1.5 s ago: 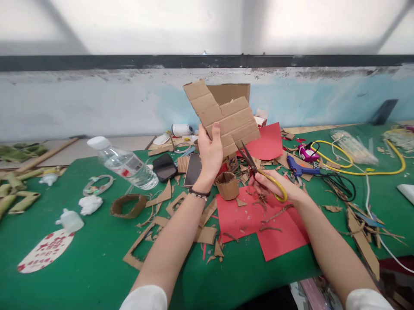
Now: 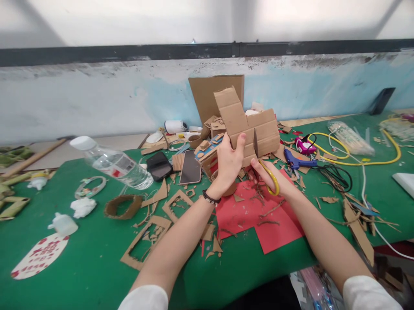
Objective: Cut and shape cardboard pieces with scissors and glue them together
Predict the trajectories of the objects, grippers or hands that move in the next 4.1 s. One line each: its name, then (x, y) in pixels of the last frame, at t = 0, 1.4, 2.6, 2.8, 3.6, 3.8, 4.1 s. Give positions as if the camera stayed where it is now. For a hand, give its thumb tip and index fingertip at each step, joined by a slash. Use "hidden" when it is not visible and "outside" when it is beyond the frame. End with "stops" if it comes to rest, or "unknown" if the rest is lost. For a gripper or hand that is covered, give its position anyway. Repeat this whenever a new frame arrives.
scissors with yellow and red handles: (260, 164) (248, 162) (251, 164) (246, 168) (250, 171) (249, 170) (251, 166)
long creased cardboard strip: (235, 126) (222, 123) (229, 122) (220, 130) (227, 131) (225, 131) (229, 134)
squarish cardboard piece: (266, 133) (253, 128) (258, 130) (250, 136) (257, 138) (255, 138) (258, 142)
left hand: (246, 133)/(241, 132) (231, 123)/(230, 125) (234, 121)/(234, 120) (224, 114)/(225, 115) (233, 117)/(231, 118) (232, 117)/(230, 118) (237, 120)/(234, 121)
right hand: (251, 158)/(252, 175) (245, 169)/(240, 173) (242, 168)/(245, 172) (238, 172)/(241, 177) (237, 174)/(245, 179) (237, 172)/(244, 179) (245, 167)/(239, 177)

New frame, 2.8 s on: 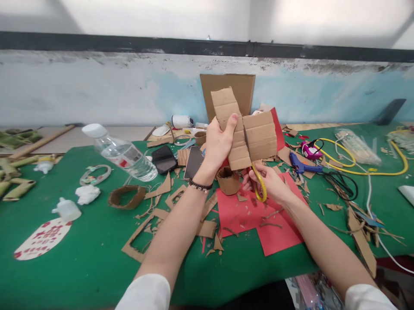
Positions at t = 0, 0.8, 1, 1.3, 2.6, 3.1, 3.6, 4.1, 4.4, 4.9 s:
scissors with yellow and red handles: (254, 168) (258, 171) (258, 170) (260, 166) (268, 162) (266, 161) (269, 159) (275, 159) (278, 158) (293, 147)
long creased cardboard strip: (231, 127) (238, 130) (236, 129) (240, 132) (250, 138) (248, 141) (253, 143) (259, 149) (264, 157) (243, 143)
squarish cardboard piece: (261, 136) (269, 138) (266, 138) (269, 143) (280, 141) (276, 140) (282, 139) (281, 142) (275, 149) (265, 161)
left hand: (238, 111)/(237, 113) (247, 116)/(243, 116) (246, 115)/(242, 116) (251, 119)/(246, 119) (260, 123)/(255, 122) (256, 125)/(254, 125) (261, 129)/(259, 128) (268, 136)/(265, 133) (273, 144)/(271, 144) (257, 128)/(244, 119)
right hand: (246, 171)/(248, 176) (246, 173)/(252, 179) (246, 171)/(251, 179) (254, 167)/(245, 176) (261, 159)/(256, 167) (256, 159)/(261, 178) (260, 158)/(256, 161) unknown

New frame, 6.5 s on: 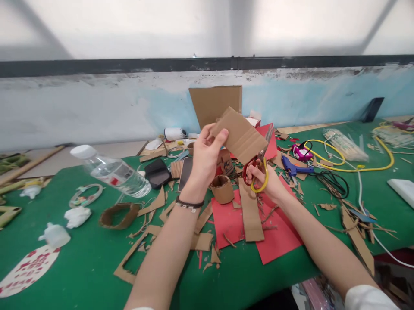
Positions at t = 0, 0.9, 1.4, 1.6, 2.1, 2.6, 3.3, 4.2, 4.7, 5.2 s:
scissors with yellow and red handles: (260, 165) (244, 174) (247, 175) (249, 175) (249, 175) (252, 178) (258, 177) (272, 166) (261, 172) (265, 170)
squarish cardboard piece: (239, 135) (217, 135) (222, 136) (222, 136) (222, 136) (229, 139) (242, 146) (260, 159) (243, 150) (250, 157)
left hand: (228, 131)/(221, 128) (205, 122)/(199, 127) (212, 127)/(206, 127) (212, 126)/(207, 127) (212, 125)/(207, 127) (220, 128)/(215, 129) (236, 134)/(230, 135) (255, 147)/(247, 144) (239, 139)/(232, 137) (248, 144)/(239, 144)
right hand: (248, 166)/(249, 172) (239, 180)/(235, 181) unknown

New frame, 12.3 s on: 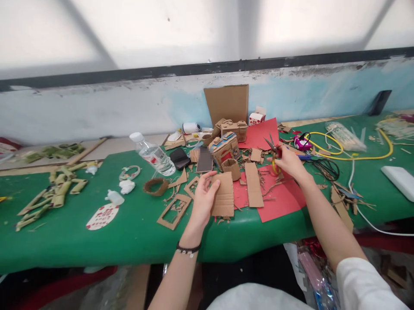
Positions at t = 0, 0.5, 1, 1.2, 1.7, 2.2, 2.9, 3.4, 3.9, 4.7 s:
scissors with yellow and red handles: (275, 153) (284, 154) (284, 154) (284, 154) (284, 154) (284, 154) (284, 154) (276, 156) (261, 143) (229, 145)
long creased cardboard strip: (254, 184) (254, 184) (254, 184) (254, 184) (253, 181) (255, 170) (226, 160) (226, 160) (210, 139) (227, 115)
squarish cardboard piece: (222, 195) (213, 184) (206, 181) (205, 182) stops
left hand: (220, 178)/(216, 173) (224, 184)/(210, 177) (211, 174)/(199, 163) (221, 177)/(221, 171) (256, 205)/(258, 197) (260, 181)/(254, 180) (226, 166)/(228, 165) (232, 168)/(232, 165) (218, 153)/(220, 156) (238, 134)/(235, 138)
right hand: (268, 158)/(275, 152) (236, 226)/(215, 232) (263, 241)/(245, 245) (254, 155)/(249, 154) (250, 166)/(247, 159) (272, 143)/(265, 149) (288, 156)/(286, 154) (285, 168)/(285, 167) (274, 153)/(281, 152) (240, 162)/(237, 165)

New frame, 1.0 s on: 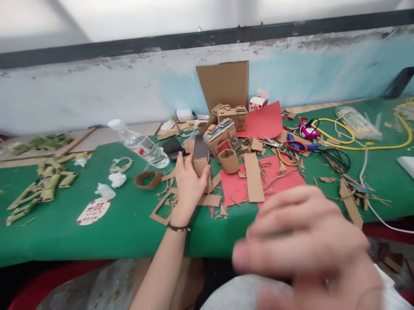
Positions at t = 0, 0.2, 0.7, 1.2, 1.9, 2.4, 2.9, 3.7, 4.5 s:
scissors with yellow and red handles: (287, 150) (287, 150) (287, 150) (287, 150) (287, 150) (282, 144) (255, 119) (217, 131) (213, 139)
long creased cardboard strip: (254, 177) (254, 177) (254, 174) (256, 162) (221, 151) (220, 150) (198, 125) (221, 93) (216, 101)
left hand: (207, 166)/(192, 154) (216, 169)/(217, 163) (256, 199)/(258, 190) (261, 174)/(255, 172) (222, 158)/(225, 156) (228, 161)/(230, 157) (211, 142)/(215, 146) (236, 119)/(233, 125) (233, 123)/(232, 128)
right hand: (263, 253)/(239, 266) (254, 145)/(248, 144) (250, 157)/(247, 149) (276, 130)/(268, 138) (293, 146)/(290, 143) (289, 159)/(289, 158) (278, 143)/(285, 142) (239, 152)/(236, 156) (239, 153)/(238, 159)

